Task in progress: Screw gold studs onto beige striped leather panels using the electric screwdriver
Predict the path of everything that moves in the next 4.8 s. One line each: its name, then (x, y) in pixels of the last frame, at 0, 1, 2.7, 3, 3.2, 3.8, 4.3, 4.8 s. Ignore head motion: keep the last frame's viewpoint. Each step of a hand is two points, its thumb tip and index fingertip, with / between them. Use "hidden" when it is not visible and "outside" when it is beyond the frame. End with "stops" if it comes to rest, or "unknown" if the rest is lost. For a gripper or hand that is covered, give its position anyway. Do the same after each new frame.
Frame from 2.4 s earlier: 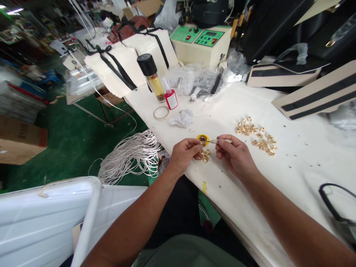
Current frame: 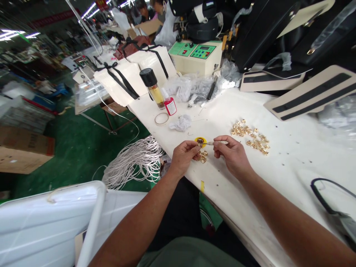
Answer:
thin pointed applicator stick: (213, 143) (212, 147) hidden (272, 122) (250, 128) (211, 136) (208, 140) (209, 140)
small gold stud: hidden hidden hidden (252, 138) (209, 127) (189, 134) (191, 136) (191, 137)
left hand: (202, 147)/(198, 146) (203, 152)/(200, 152) (254, 145)/(250, 145) (253, 142)/(252, 138) (211, 130)/(210, 128) (192, 135)/(189, 132) (191, 137)/(191, 134) (192, 139)/(190, 137)

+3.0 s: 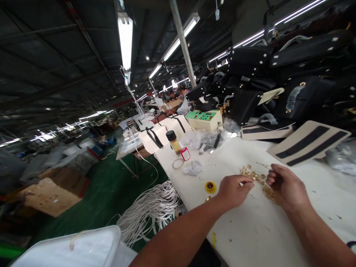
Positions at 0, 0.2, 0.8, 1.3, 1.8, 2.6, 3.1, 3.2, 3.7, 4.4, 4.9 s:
thin pointed applicator stick: (268, 167) (249, 172) (219, 179) (217, 183) (217, 183) (215, 180) (215, 180) (215, 180) (225, 176) (263, 153) (262, 155)
small gold stud: (254, 182) (214, 170) (201, 177) (202, 179) (202, 179) (205, 181) (205, 182) (205, 182) (204, 185) hidden hidden
left hand: (254, 185)/(255, 182) (214, 173)/(216, 171) (202, 178)/(201, 175) (202, 180)/(202, 177) (203, 181)/(202, 180) (205, 185)/(205, 180) (206, 185)/(205, 181) (206, 185)/(205, 181) (205, 187)/(204, 185) (229, 185)/(229, 182) (247, 178)/(244, 179)
right hand: (270, 166)/(272, 168) (251, 170)/(251, 171) (216, 176)/(219, 177) (213, 180)/(217, 183) (215, 181)/(218, 184) (214, 178)/(216, 180) (214, 178)/(216, 180) (214, 178)/(216, 180) (226, 174)/(227, 175) (268, 152)/(270, 154) (267, 153)/(269, 155)

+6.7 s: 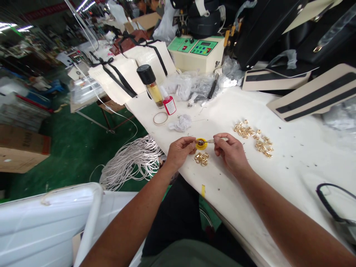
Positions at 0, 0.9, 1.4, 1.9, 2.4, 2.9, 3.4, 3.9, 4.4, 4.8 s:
thin pointed applicator stick: (213, 141) (213, 140) (214, 140) (213, 141) (212, 141) (213, 141) (212, 143) (211, 143) (200, 126) (189, 124)
small gold stud: (196, 142) (192, 141) (194, 142) (196, 141) (196, 141) (196, 140) (197, 141) (197, 143) (184, 136) (183, 133)
left hand: (198, 144)/(196, 140) (193, 142)/(191, 138) (197, 144)/(194, 141) (199, 147)/(195, 138) (198, 146)/(195, 138) (199, 147)/(196, 138) (199, 147)/(196, 139) (198, 148)/(196, 141) (184, 141)/(184, 136) (182, 136)/(184, 132)
right hand: (215, 138)/(215, 138) (213, 136)/(210, 140) (214, 137)/(210, 140) (213, 139)/(211, 140) (213, 139)/(211, 139) (212, 139)/(212, 140) (211, 140)/(211, 141) (209, 140)/(209, 140) (201, 128)/(203, 126) (190, 127)/(189, 126)

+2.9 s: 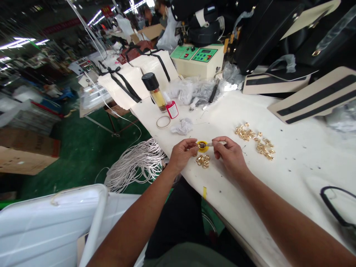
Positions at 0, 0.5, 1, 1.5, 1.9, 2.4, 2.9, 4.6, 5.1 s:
thin pointed applicator stick: (213, 144) (212, 145) (211, 145) (202, 130) (192, 128) (197, 131) (194, 129) (197, 127) (197, 127)
small gold stud: (197, 143) (198, 144) (198, 146) (186, 140) (185, 136) (185, 139) (185, 138) (177, 140) (220, 201)
left hand: (200, 149)/(197, 141) (200, 150)/(198, 142) (200, 151)/(197, 144) (186, 144)/(186, 140) (184, 140)/(186, 135) (184, 140)/(185, 134) (184, 140)/(185, 134) (177, 143)/(177, 136) (215, 208)/(211, 189)
right hand: (213, 142)/(213, 142) (211, 143)/(212, 144) (210, 143)/(210, 143) (202, 131)/(204, 129) (192, 130)/(190, 130) (200, 132)/(197, 133) (194, 128)/(194, 132) (214, 152)/(219, 144) unknown

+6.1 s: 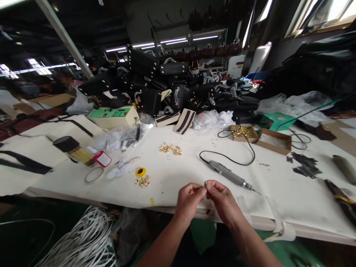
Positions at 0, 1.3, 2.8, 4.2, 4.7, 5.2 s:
small gold stud: (205, 187) (213, 172) (201, 205) (205, 208) hidden hidden
beige leather panel with black stripes: (184, 121) (182, 123) (198, 200) (197, 211) (201, 229) (197, 221)
left hand: (207, 189)/(205, 195) (179, 123)/(178, 125) (197, 211)/(200, 199) unknown
right hand: (208, 185)/(206, 187) (215, 171)/(214, 175) (206, 210)/(204, 210) (201, 231)/(205, 212) (211, 208)/(208, 208) (200, 188)/(202, 192)

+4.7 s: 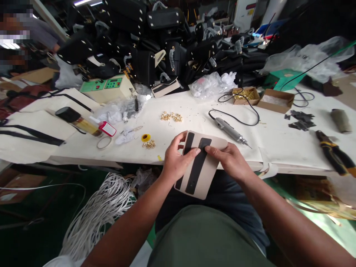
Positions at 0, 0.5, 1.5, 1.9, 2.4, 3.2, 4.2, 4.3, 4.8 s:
beige leather panel with black stripes: (199, 165) (197, 166) (196, 162) (192, 163) (189, 162) (188, 161) (194, 164) stops
left hand: (198, 150)/(192, 136) (196, 145)/(194, 144) stops
right hand: (207, 149)/(205, 152) (198, 143)/(201, 146) (201, 145)/(202, 147) (199, 146)/(201, 147) (199, 142)/(200, 137) (265, 126)/(265, 128) (202, 141)/(203, 144) (197, 143)/(198, 146) (198, 145)/(198, 146)

